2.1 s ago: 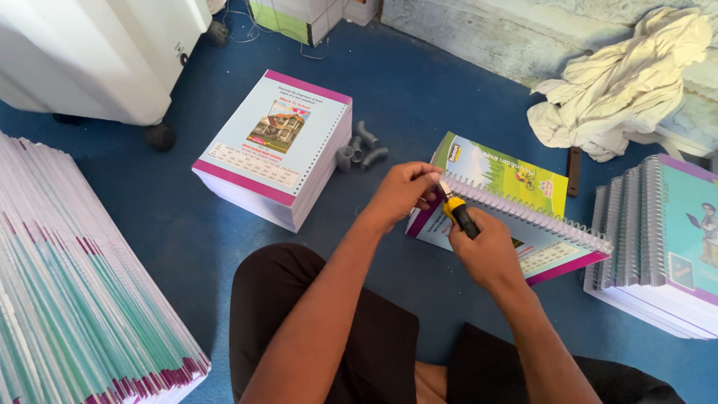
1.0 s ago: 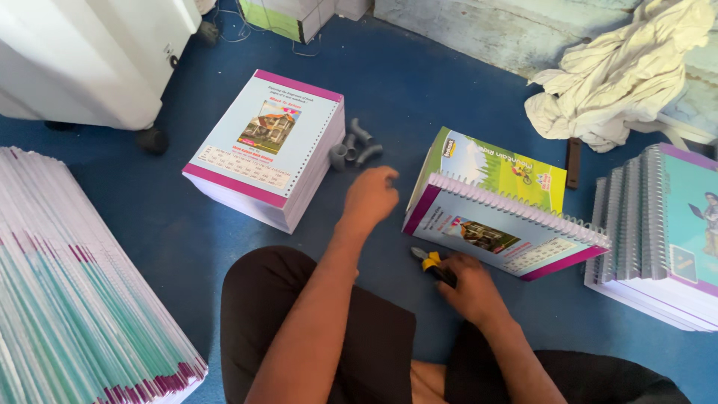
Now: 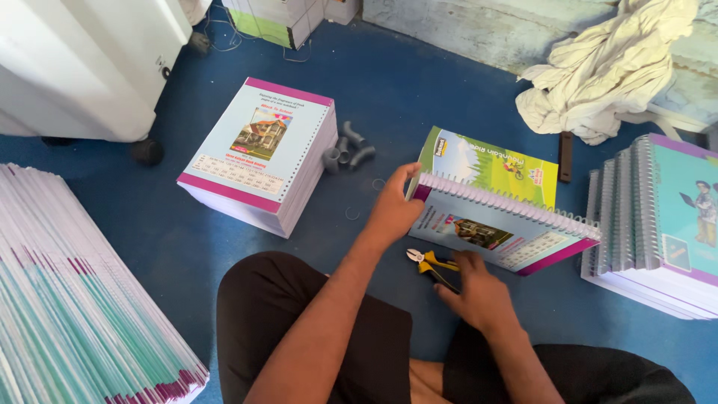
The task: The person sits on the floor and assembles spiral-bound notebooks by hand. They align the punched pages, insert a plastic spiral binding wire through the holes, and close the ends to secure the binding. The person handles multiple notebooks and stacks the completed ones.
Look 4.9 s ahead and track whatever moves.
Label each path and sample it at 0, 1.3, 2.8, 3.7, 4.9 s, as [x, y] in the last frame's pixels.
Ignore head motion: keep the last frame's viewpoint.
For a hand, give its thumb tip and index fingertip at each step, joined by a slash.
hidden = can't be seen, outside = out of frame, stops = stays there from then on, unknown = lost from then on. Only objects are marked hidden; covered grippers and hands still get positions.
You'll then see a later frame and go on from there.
yellow and black cutting pliers: [434, 267] [330, 211] [355, 208] stops
spiral-bound notebook with house cover: [498, 226] [491, 222] [504, 222] [505, 230] [583, 207]
left hand: [419, 202]/[418, 164] [395, 188]/[395, 153] [434, 200]/[432, 182] [473, 198]/[490, 173] [588, 174]/[585, 156]
right hand: [443, 289]/[457, 249] [357, 234]/[364, 215] [548, 237]/[561, 228] [536, 247]/[550, 234] [562, 253]/[512, 241]

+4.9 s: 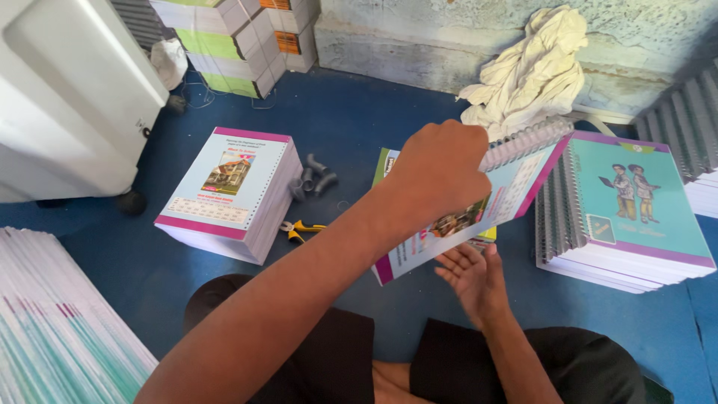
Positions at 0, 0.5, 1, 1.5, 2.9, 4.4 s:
spiral-bound notebook with house cover: [471, 202] [456, 233] [453, 239] [466, 248] [433, 243] [431, 236]
left hand: [469, 174]/[466, 160] [457, 186]/[450, 175] [479, 199]/[447, 180] [449, 208]/[485, 203] [430, 236]/[438, 221] [377, 230]/[373, 210]
right hand: [493, 248]/[457, 244] [492, 243]/[446, 231] [478, 242]/[457, 237] [469, 246]/[448, 253] [472, 260]/[503, 227] [466, 248]/[477, 233]

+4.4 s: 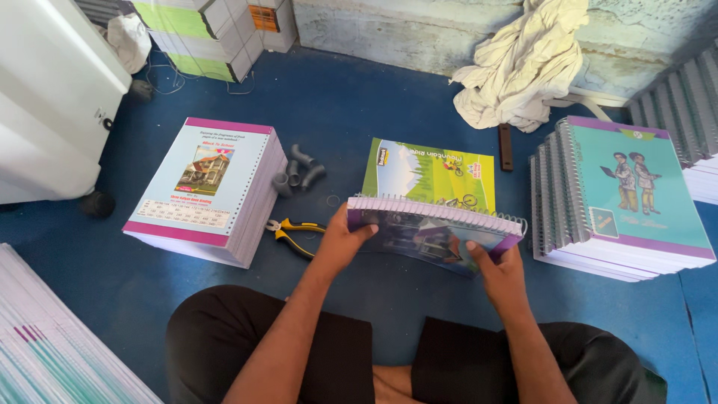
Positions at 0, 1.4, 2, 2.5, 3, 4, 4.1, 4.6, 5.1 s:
left hand: [375, 227]/[370, 205] [368, 209]/[366, 181] [511, 235]/[517, 214] [518, 233]/[515, 222] [517, 237]/[518, 223] [520, 230]/[518, 222] [520, 232]/[523, 218] stops
right hand: [469, 244]/[480, 228] [474, 243]/[484, 228] [526, 241]/[523, 229] [531, 230]/[520, 224] [534, 231]/[525, 227] [525, 229]/[519, 236] [528, 230]/[520, 235] [531, 230]/[524, 231] [539, 227]/[533, 227]

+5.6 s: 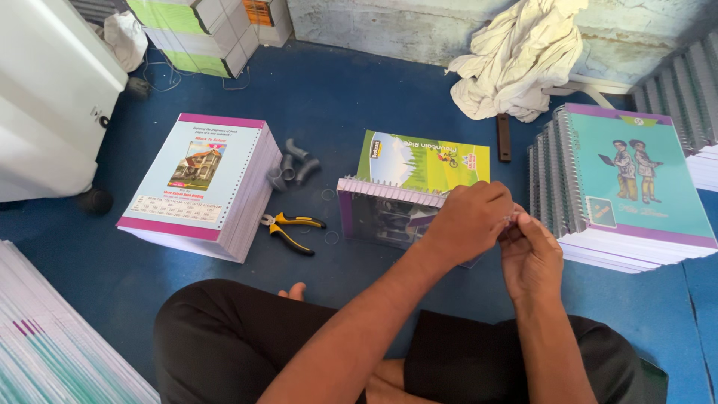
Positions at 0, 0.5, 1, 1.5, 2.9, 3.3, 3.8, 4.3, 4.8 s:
spiral-bound notebook with house cover: [418, 214] [419, 214] [417, 217] [423, 221] [428, 224] [425, 226] [422, 225] [448, 195] [552, 179]
left hand: [509, 220]/[508, 212] [506, 227]/[513, 209] [506, 225]/[507, 208] [366, 203]/[371, 151] [370, 223]/[364, 202] [372, 223]/[366, 203] [371, 223]/[366, 203] [345, 192]/[349, 188] [461, 213]/[464, 202]
right hand: [525, 217]/[517, 216] [528, 213]/[522, 216] [521, 212]/[513, 207] [477, 229]/[494, 201] [477, 239]/[494, 216] [434, 228]/[445, 183] [424, 223]/[417, 198] [475, 187]/[473, 171] [593, 167]/[591, 152]

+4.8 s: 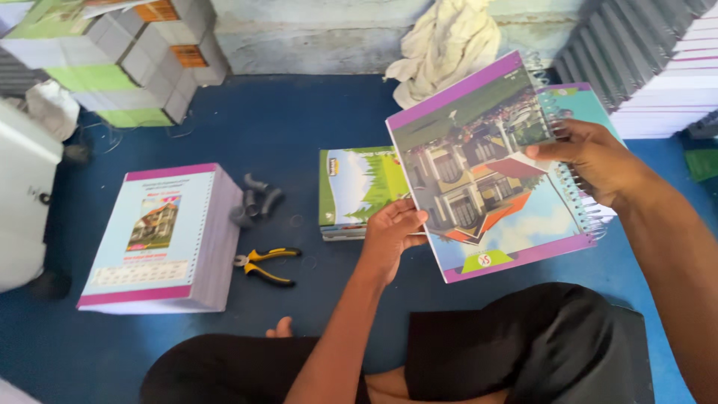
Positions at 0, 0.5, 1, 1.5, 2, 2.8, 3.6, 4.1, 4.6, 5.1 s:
spiral-bound notebook with house cover: [496, 171] [590, 135] [598, 140] [590, 145] [591, 143] [583, 140] [571, 146] stops
left hand: [423, 214]/[425, 203] [533, 147]/[528, 147] [553, 145]/[545, 149] [551, 142]/[542, 151] [563, 148]/[546, 153] [584, 191]/[535, 148] [374, 227]/[366, 205] [343, 246]/[332, 217] [340, 242]/[329, 215] [278, 217]/[266, 210]
right hand: [531, 152]/[528, 138] [643, 115]/[632, 116] [646, 127]/[642, 123] [628, 131]/[634, 126] [627, 130]/[650, 121] [624, 136]/[658, 136] [452, 220]/[462, 187] [426, 247]/[434, 212] stops

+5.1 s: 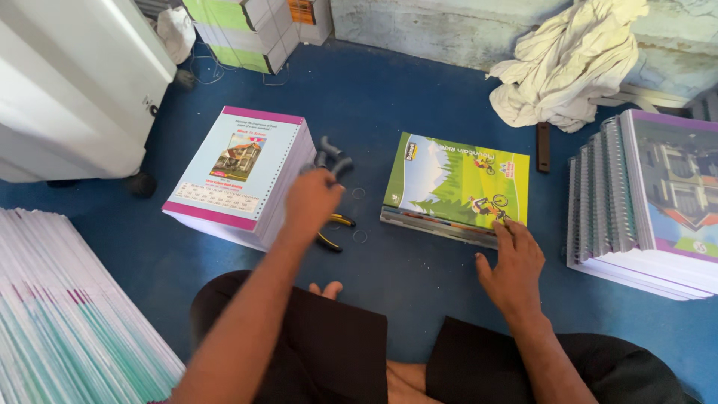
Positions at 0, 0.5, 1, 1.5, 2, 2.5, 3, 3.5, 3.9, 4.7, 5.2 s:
unbound punched notebook with light blue cover: [236, 164] [236, 164] [236, 164] [236, 164] [236, 164] [236, 164] [236, 164] [232, 169] [237, 163] [384, 158] [444, 172]
left hand: [341, 188]/[331, 178] [292, 179]/[270, 167] [278, 183]/[267, 163] [279, 182]/[265, 162] [281, 183]/[260, 157] [274, 184]/[253, 142] [276, 178]/[241, 144] [264, 175]/[238, 136] [246, 165]/[236, 149] [320, 143]/[361, 167] [322, 118]/[401, 160]
right hand: [480, 258]/[497, 224] [478, 258]/[498, 223] [480, 258]/[500, 224] [481, 258]/[501, 224] [480, 257]/[500, 224] [385, 208]/[392, 194] [276, 154]/[277, 170] [265, 169]/[261, 174] [269, 159]/[274, 162] [407, 153]/[407, 142] [475, 184]/[475, 147]

